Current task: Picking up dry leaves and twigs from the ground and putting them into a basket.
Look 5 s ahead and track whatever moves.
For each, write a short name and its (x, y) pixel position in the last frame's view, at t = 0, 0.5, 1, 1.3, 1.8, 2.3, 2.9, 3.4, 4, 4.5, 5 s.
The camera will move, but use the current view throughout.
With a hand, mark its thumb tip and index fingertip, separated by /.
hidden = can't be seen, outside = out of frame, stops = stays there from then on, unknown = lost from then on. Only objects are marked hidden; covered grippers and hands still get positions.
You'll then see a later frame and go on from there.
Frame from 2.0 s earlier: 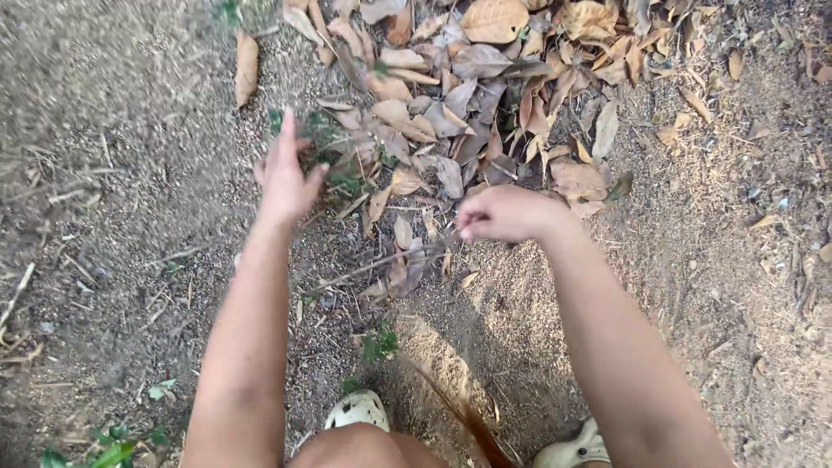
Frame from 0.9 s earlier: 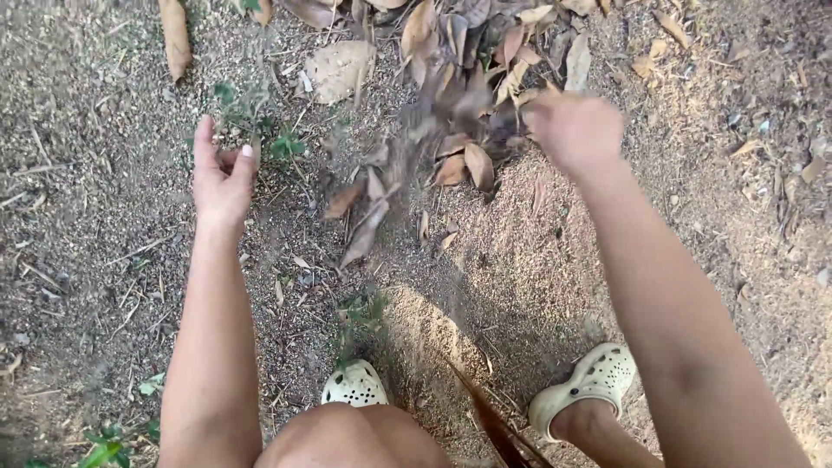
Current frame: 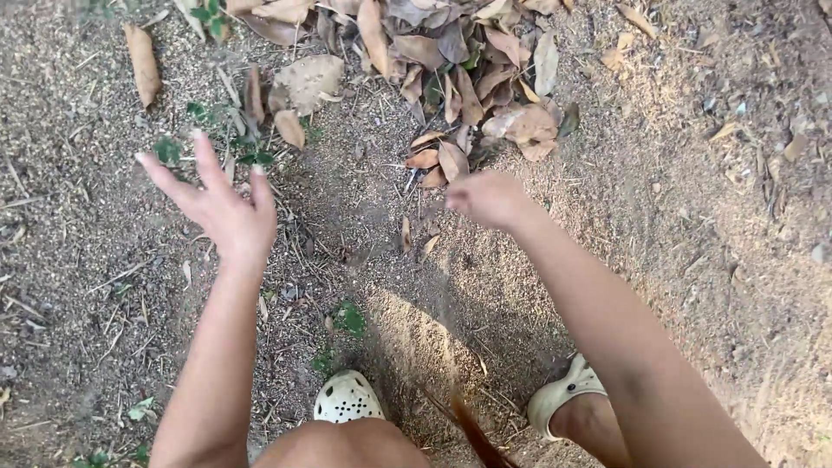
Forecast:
forked twig: (419, 231) (492, 225) (500, 189) (554, 153) (559, 76) (446, 47) (395, 78) (212, 190) (298, 80) outside (453, 48)
pile of dry brown leaves: (435, 58) (435, 58) (435, 58) (435, 58) (440, 21) (419, 9) outside outside outside outside outside
left hand: (250, 173)/(189, 140) (355, 201)/(331, 157) (419, 287)/(441, 265) (348, 182)/(351, 159) (326, 175)/(331, 139) (239, 175)/(189, 140) (216, 189)/(155, 171) (184, 199)/(116, 184) (198, 191)/(150, 177) (202, 188)/(159, 175) (200, 187)/(160, 173)
right hand: (451, 194)/(459, 192) (522, 194)/(523, 189) (528, 173)/(531, 170) (586, 149)/(593, 147) (600, 93)/(608, 101) (484, 78)/(493, 78) (424, 108)/(436, 114) (267, 183)/(277, 178) (308, 104)/(321, 104) outside/(427, 10) (449, 108)/(460, 112)

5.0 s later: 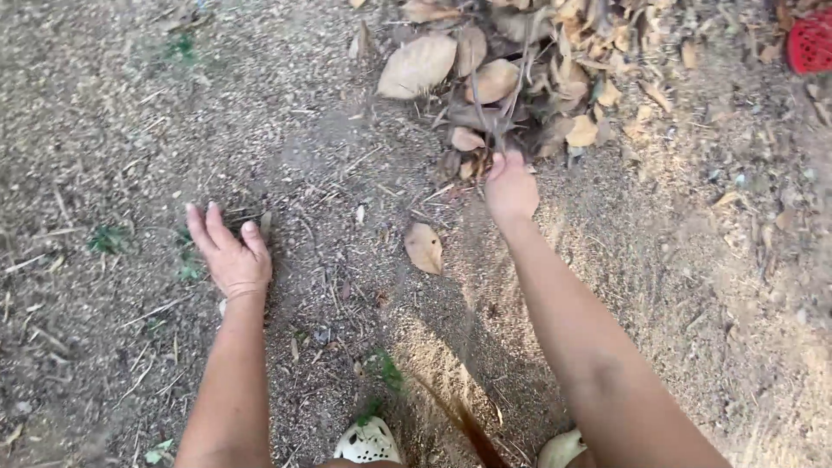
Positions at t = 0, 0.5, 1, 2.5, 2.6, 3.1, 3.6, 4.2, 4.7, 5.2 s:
forked twig: (501, 110) (472, 236) (481, 221) (552, 165) (553, 122) (616, 52) (684, 31) (710, 83) (552, 147) (659, 69)
pile of dry brown leaves: (520, 72) (532, 86) (532, 86) (532, 86) outside outside outside outside outside outside
left hand: (249, 219)/(211, 203) (248, 217)/(211, 201) (255, 223)/(222, 206) (575, 133)/(539, 109) (574, 135)/(538, 113) (519, 133)/(488, 138) (523, 144)/(495, 149) (535, 144)/(500, 152) (520, 148)/(491, 162) (511, 148)/(481, 163)
right hand: (492, 163)/(500, 167) (519, 264)/(520, 266) (522, 231)/(528, 232) (589, 169)/(588, 164) (592, 133)/(594, 128) (639, 96)/(634, 100) (675, 68)/(675, 77) (704, 125)/(700, 135) (598, 150)/(591, 152) (672, 100)/(663, 111)

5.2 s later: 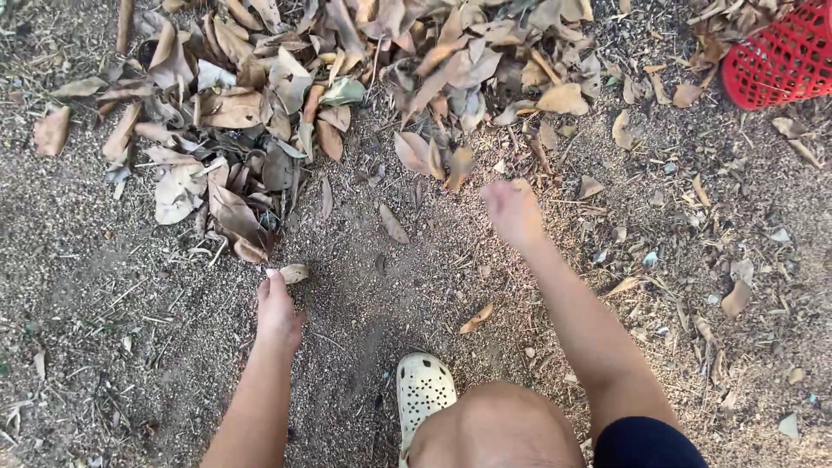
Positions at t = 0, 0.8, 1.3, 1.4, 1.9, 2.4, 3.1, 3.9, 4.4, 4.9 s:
forked twig: (468, 156) (308, 245) (419, 42) (456, 15) (342, 219) (461, 137) (539, 115) (415, 183) (534, 74) (502, 94)
pile of dry brown leaves: (338, 78) (349, 64) (356, 38) (380, 35) (399, 54) (431, 45) (469, 50) (478, 16) (476, 2) outside
left hand: (270, 271)/(271, 276) (182, 310)/(207, 313) (192, 298)/(207, 302) (205, 290)/(213, 295) (244, 270)/(244, 275) (262, 268)/(263, 273) (305, 255)/(300, 256) (233, 103)/(237, 119) unknown
right hand: (484, 191)/(490, 198) (353, 258)/(370, 257) (434, 98)/(445, 98) (454, 72)/(465, 90) (390, 233)/(393, 226) (462, 179)/(463, 178) (533, 159)/(534, 166) (437, 215)/(444, 218) (547, 112)/(552, 124) (536, 132)/(550, 136)

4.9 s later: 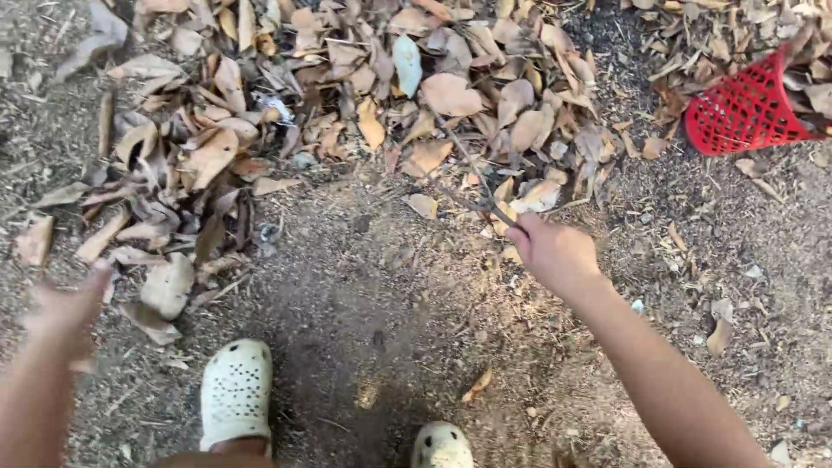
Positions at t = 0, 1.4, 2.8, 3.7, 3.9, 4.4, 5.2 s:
forked twig: (478, 192) (412, 134) (324, 169) (284, 274) (313, 231) (364, 276) (399, 265)
pile of dry brown leaves: (416, 97) (316, 47) (308, 43) (308, 43) (326, 45) (365, 56) (365, 56)
left hand: (129, 278)/(48, 306) (96, 174)/(36, 198) (168, 151)/(174, 143) (111, 104)/(68, 110) (186, 83)/(165, 76) (220, 103)/(229, 105) (267, 171)/(263, 155)
right hand: (513, 229)/(526, 229) (416, 179)/(418, 198) (335, 198)/(348, 205) (314, 272)/(328, 274) (328, 250)/(346, 253) (387, 287)/(394, 293) (453, 279)/(462, 284)

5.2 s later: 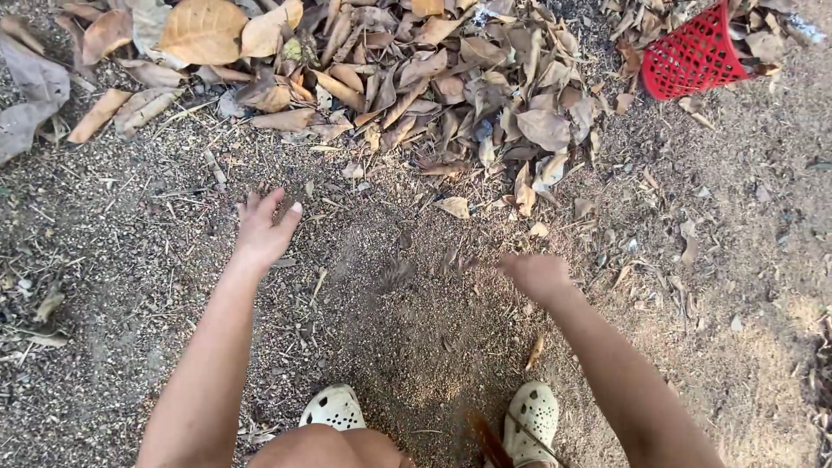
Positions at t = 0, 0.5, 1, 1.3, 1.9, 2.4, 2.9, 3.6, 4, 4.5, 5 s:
forked twig: (449, 266) (455, 254) (374, 213) (31, 181) (235, 96) (166, 143) (445, 202) (320, 224) (519, 64) (309, 158) (450, 124)
pile of dry brown leaves: (416, 72) (416, 72) (416, 72) (416, 72) (424, 64) (434, 75) (434, 75) (434, 75) (466, 56) (472, 65) (493, 57)
left hand: (298, 207)/(279, 189) (281, 209)/(264, 195) (376, 219)/(371, 216) (106, 195)/(105, 188) (255, 153)/(233, 123) (267, 165)/(206, 141) (417, 245)/(403, 195) (292, 269)/(202, 209) (290, 270)/(209, 206) stops
right hand: (509, 268)/(514, 269) (496, 248)/(501, 245) (396, 239)/(404, 236) (357, 265)/(357, 239) (452, 252)/(454, 242) (443, 252)/(442, 239) (421, 220)/(410, 222) (383, 238)/(354, 221) (516, 112)/(514, 97) (380, 193)/(343, 167) (456, 180)/(443, 156)

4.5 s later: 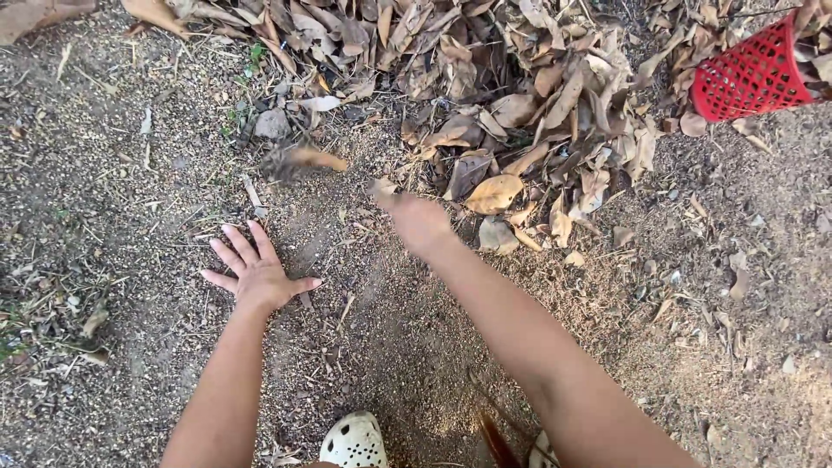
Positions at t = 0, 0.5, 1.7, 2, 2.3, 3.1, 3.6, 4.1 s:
forked twig: (345, 179) (487, 148) (644, 165) (473, 301) (596, 198) (559, 182) (643, 145) (637, 253)
pile of dry brown leaves: (514, 91) (536, 84) (585, 127) (578, 134) (584, 142) (585, 129) (583, 132) (587, 138)
left hand: (320, 287)/(246, 223) (319, 288)/(248, 224) (400, 327)/(413, 284) (401, 317)/(412, 282) (394, 312)/(405, 277) (385, 294)/(384, 257) (377, 314)/(383, 258) (376, 314)/(381, 258)
right hand: (412, 216)/(377, 189) (490, 206)/(478, 180) (652, 235)/(628, 211) (547, 312)/(520, 304) (663, 249)/(625, 231) (607, 223)/(567, 202) (666, 195)/(659, 175) (643, 276)/(655, 286)

